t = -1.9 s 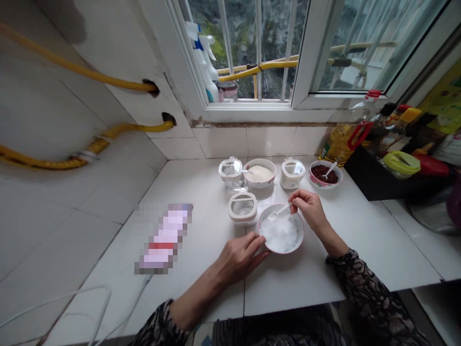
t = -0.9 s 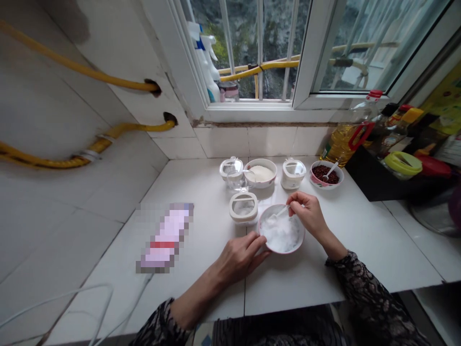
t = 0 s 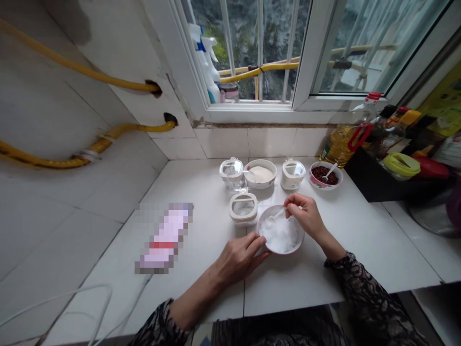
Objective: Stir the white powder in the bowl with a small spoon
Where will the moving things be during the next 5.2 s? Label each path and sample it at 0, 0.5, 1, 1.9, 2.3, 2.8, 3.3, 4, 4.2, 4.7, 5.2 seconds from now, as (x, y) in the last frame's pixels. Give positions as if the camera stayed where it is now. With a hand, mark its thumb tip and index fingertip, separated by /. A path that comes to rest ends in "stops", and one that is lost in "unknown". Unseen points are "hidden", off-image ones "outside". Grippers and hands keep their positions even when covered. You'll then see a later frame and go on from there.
small white plastic spoon: (279, 213) (263, 200) (291, 212) (283, 217) (286, 211) (255, 208) (280, 216) (279, 210) (268, 199) (281, 212) (278, 213)
right hand: (289, 206)/(284, 209) (279, 202)/(275, 201) (299, 204)/(294, 209) (293, 208)/(288, 214) (296, 201)/(292, 204) (274, 210)/(265, 212) (289, 210)/(284, 214) (291, 200)/(289, 201) (283, 199)/(280, 198) (293, 203)/(287, 206) (290, 207)/(285, 210)

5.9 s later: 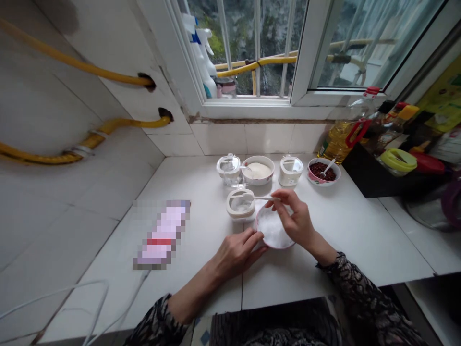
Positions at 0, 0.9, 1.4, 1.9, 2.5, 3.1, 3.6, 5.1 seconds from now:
small white plastic spoon: (259, 198) (279, 212) (283, 207) (276, 216) (278, 205) (264, 198) (274, 208) (280, 208)
right hand: (275, 202)/(270, 199) (287, 204)/(283, 210) (292, 202)/(287, 206) (286, 207)/(282, 210) (291, 195)/(288, 196) (280, 202)/(274, 204) (284, 204)/(279, 207) (289, 203)/(285, 206)

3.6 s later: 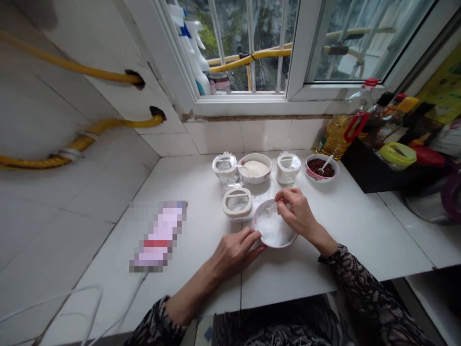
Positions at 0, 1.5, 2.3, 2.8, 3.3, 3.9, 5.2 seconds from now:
small white plastic spoon: (272, 207) (278, 206) (277, 206) (278, 207) (251, 199) (272, 211) (252, 201)
right hand: (282, 202)/(277, 206) (287, 201)/(282, 205) (286, 201)/(282, 204) (289, 197)/(286, 198) (267, 201)/(262, 202) (281, 204)/(279, 209) (270, 203)/(265, 207)

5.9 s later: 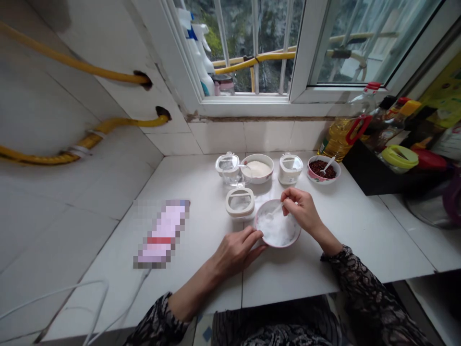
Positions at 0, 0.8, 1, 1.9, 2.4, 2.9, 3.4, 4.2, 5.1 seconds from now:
small white plastic spoon: (276, 210) (248, 199) (251, 199) (278, 209) (278, 206) (277, 208) (263, 189) (272, 207) (256, 195)
right hand: (284, 202)/(281, 204) (266, 204)/(259, 205) (270, 203)/(262, 206) (287, 201)/(283, 204) (287, 200)/(283, 203) (287, 198)/(284, 199) (278, 193)/(275, 191) (282, 203)/(277, 208) (272, 199)/(267, 199)

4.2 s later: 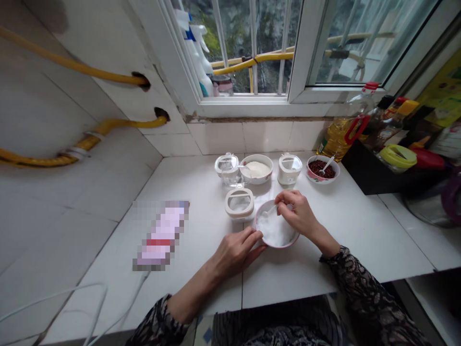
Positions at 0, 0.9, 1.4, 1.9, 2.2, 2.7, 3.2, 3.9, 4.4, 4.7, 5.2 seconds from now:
small white plastic spoon: (272, 208) (256, 196) (277, 205) (276, 206) (277, 202) (279, 205) (279, 207) (276, 208) (275, 208) (267, 191) (278, 205)
right hand: (282, 204)/(278, 208) (272, 199)/(267, 199) (287, 199)/(282, 202) (287, 198)/(282, 200) (289, 194)/(286, 194) (290, 195)/(287, 196) (288, 200)/(284, 204) (285, 201)/(281, 203) (288, 197)/(284, 199) (283, 191)/(279, 191) (288, 195)/(283, 199)

